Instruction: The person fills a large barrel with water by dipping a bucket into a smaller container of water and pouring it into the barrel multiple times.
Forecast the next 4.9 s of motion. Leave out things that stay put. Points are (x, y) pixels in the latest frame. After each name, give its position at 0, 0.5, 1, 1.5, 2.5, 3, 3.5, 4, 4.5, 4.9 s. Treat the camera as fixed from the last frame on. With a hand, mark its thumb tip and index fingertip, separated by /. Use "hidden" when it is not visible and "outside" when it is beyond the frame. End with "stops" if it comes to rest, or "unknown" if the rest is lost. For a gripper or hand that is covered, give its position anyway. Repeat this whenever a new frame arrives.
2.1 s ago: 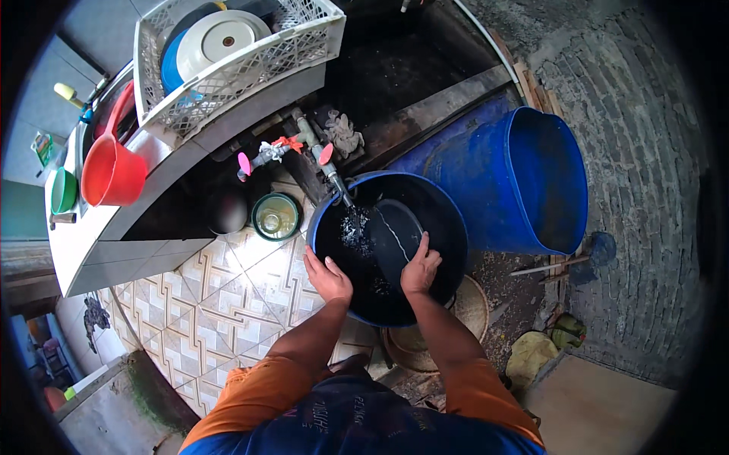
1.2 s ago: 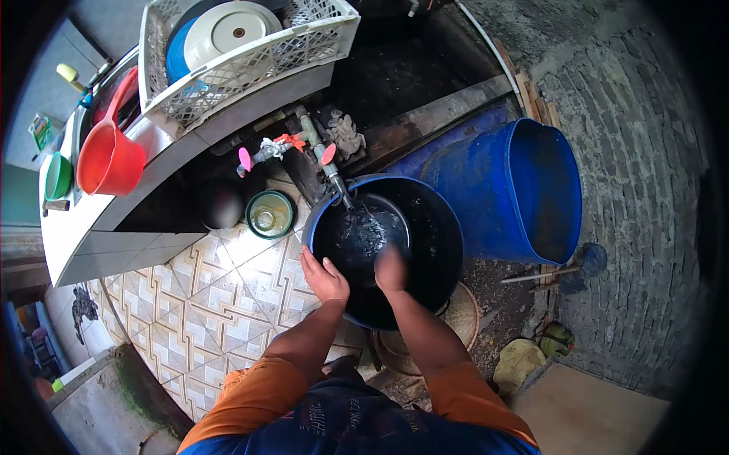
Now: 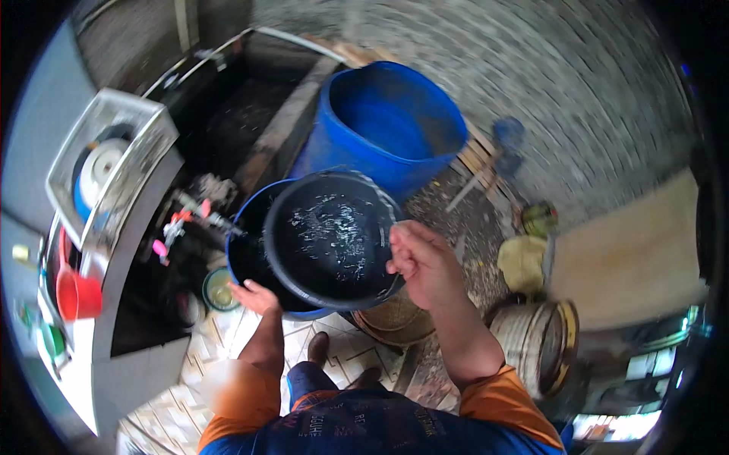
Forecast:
black bucket with wire handle: (334, 240) (485, 351) (487, 377) (522, 364) (581, 353) (580, 351) (588, 335) (586, 323) (529, 333) (495, 335)
left hand: (244, 281)/(227, 282) (289, 306)/(286, 304) (430, 355)/(427, 357) (477, 346)/(477, 342) (579, 338)/(579, 332) (587, 338)/(587, 331) (593, 336)/(596, 330) (587, 331)/(592, 327) (528, 321)/(524, 312) (479, 331)/(473, 318)
right hand: (404, 228)/(396, 238) (477, 344)/(466, 343) (518, 378)/(510, 381) (553, 369)/(543, 373) (592, 356)/(584, 359) (580, 357)/(574, 361) (568, 357)/(565, 358) (561, 358)/(557, 356) (525, 360)/(528, 350) (500, 359)/(506, 336)

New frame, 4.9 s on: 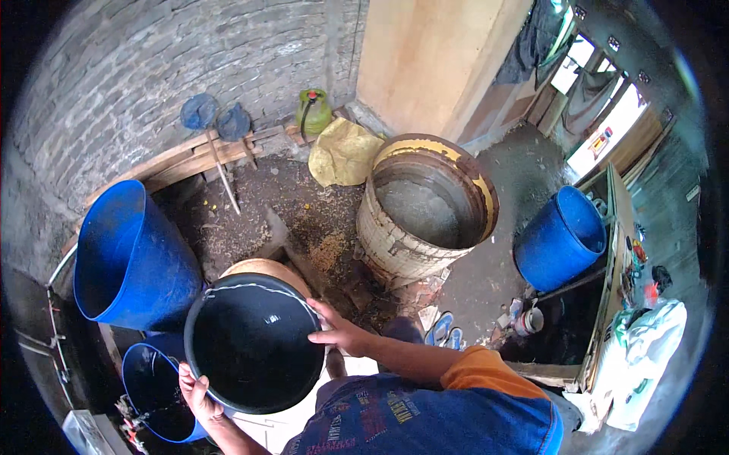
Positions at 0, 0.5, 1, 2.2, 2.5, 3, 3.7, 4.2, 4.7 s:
black bucket with wire handle: (255, 342) (241, 379) (213, 380) (172, 384) (182, 394) (186, 393) (169, 403) (144, 413) (118, 422)
left hand: (206, 378)/(194, 372) (187, 415)/(187, 410) (191, 443)/(194, 437) (191, 428)/(184, 438) (191, 428)/(184, 438) (190, 427)/(184, 438) (186, 429)/(183, 438) stops
right hand: (311, 338)/(306, 301) (284, 354)/(281, 335) (252, 358)/(246, 334) (175, 369)/(154, 359) (185, 377)/(166, 370) (194, 382)/(172, 364) (160, 389)/(165, 390) (136, 397)/(140, 399) (111, 402)/(119, 407)

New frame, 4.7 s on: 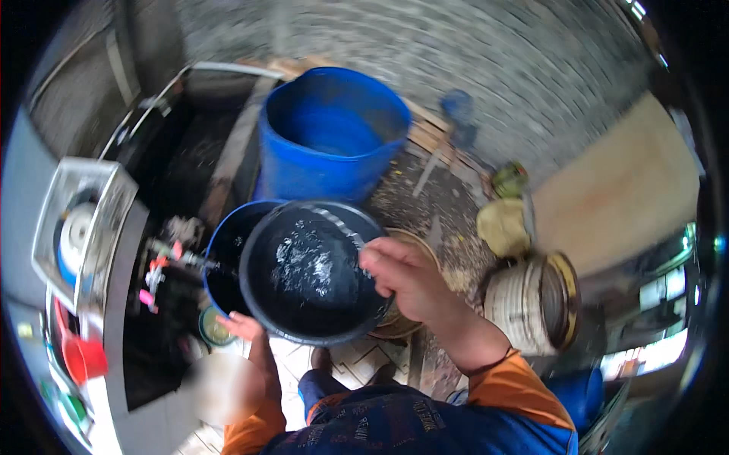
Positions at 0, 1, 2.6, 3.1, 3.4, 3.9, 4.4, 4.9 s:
black bucket with wire handle: (318, 272) (506, 338) (584, 299) (595, 280) (597, 266) (556, 283) (493, 306) (460, 317)
left hand: (230, 312)/(217, 315) (447, 335)/(445, 333) (587, 286)/(588, 280) (596, 289)/(599, 285) (594, 297)/(597, 292) (563, 267)/(561, 262) (472, 295)/(464, 287) (405, 317)/(402, 307)
right hand: (371, 251)/(363, 263) (535, 330)/(527, 336) (587, 303)/(582, 308) (577, 312)/(574, 314) (569, 314)/(567, 310) (547, 315)/(545, 311) (509, 329)/(508, 310) (496, 322)/(492, 305)

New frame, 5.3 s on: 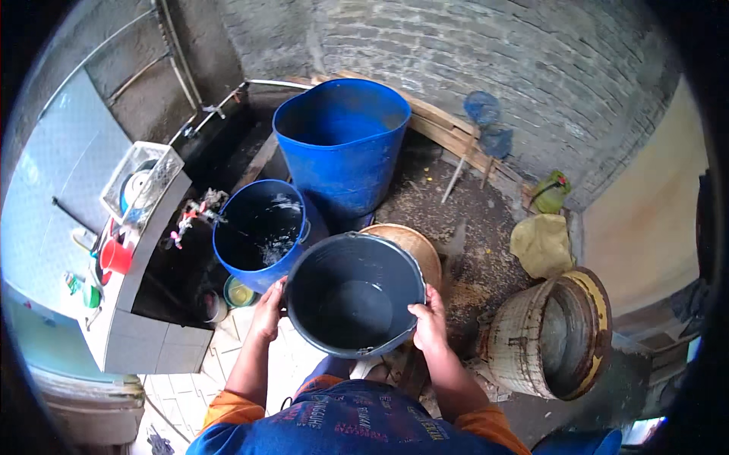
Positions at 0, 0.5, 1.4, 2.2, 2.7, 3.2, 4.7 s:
black bucket with wire handle: (355, 295) (292, 228) (274, 236) (273, 252) (263, 237) (234, 207) (444, 339)
left hand: (277, 284)/(287, 280) (240, 257)/(229, 264) (234, 263)/(227, 265) (234, 263)/(227, 267) (235, 263)/(228, 266) (232, 265)/(228, 268) (371, 311)/(376, 311)
right hand: (411, 306)/(418, 282) (336, 229)/(346, 201) (291, 233)/(289, 213) (290, 254)/(290, 235) (270, 226)/(276, 232) (247, 197)/(250, 209) (464, 330)/(460, 345)

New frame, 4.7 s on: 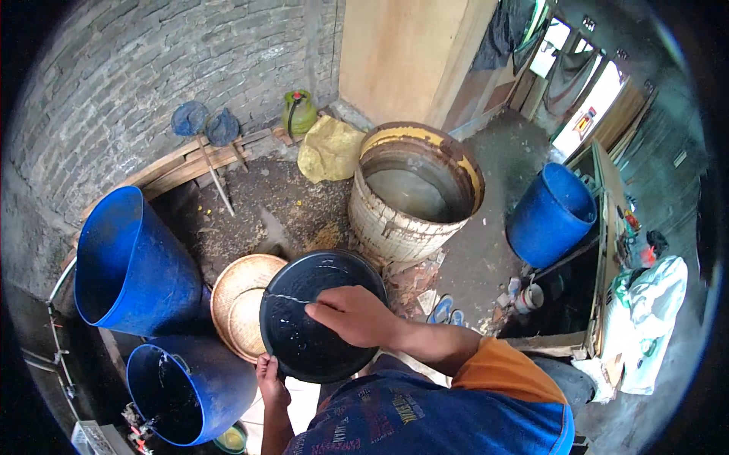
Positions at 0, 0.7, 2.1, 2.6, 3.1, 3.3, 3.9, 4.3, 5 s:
black bucket with wire handle: (323, 316) (358, 252) (409, 164) (400, 147) (381, 121) (373, 137) (279, 297) (254, 338) (261, 381)
left hand: (270, 358)/(273, 353) (295, 296)/(292, 289) (384, 158)/(374, 157) (397, 146)/(392, 138) (420, 148)/(418, 140) (378, 153)/(375, 146) (225, 329)/(218, 330) (208, 380)/(202, 378) (210, 432)/(210, 427)
right hand: (310, 309)/(328, 317) (375, 215)/(384, 232) (430, 165)/(434, 179) (428, 180)/(426, 190) (424, 196)/(412, 200) (421, 195)/(409, 201) (342, 282)/(339, 273) (315, 319)/(307, 305) (303, 350)/(283, 332)

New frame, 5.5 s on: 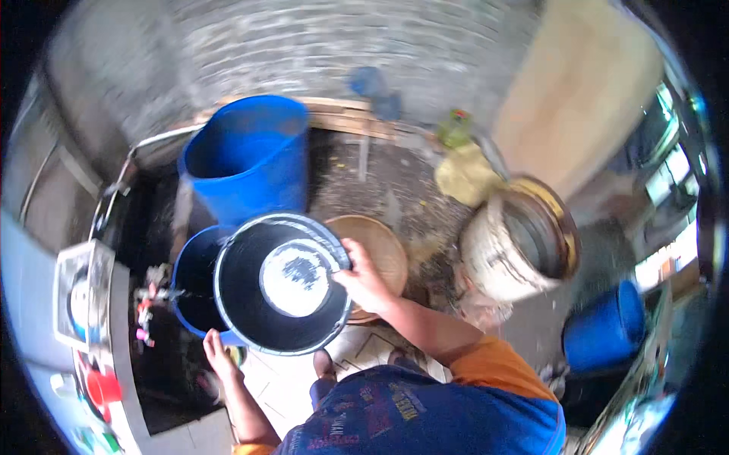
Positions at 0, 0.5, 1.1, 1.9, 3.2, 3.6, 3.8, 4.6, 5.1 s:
black bucket with wire handle: (284, 283) (211, 270) (235, 283) (243, 296) (187, 273) (224, 276) (284, 283) (464, 297) (488, 279)
left hand: (212, 334)/(211, 330) (209, 326)/(204, 334) (213, 331)/(206, 336) (213, 330)/(204, 335) (211, 329)/(205, 333) (209, 329)/(202, 338) (231, 335)/(220, 340) (387, 310)/(394, 313) (422, 290)/(422, 288)
right hand: (332, 274)/(336, 241) (232, 249)/(233, 222) (250, 272)/(237, 255) (261, 294)/(254, 268) (201, 241)/(203, 244) (254, 237)/(256, 241) (322, 259)/(323, 264) (483, 284)/(480, 290) (518, 264)/(513, 273)

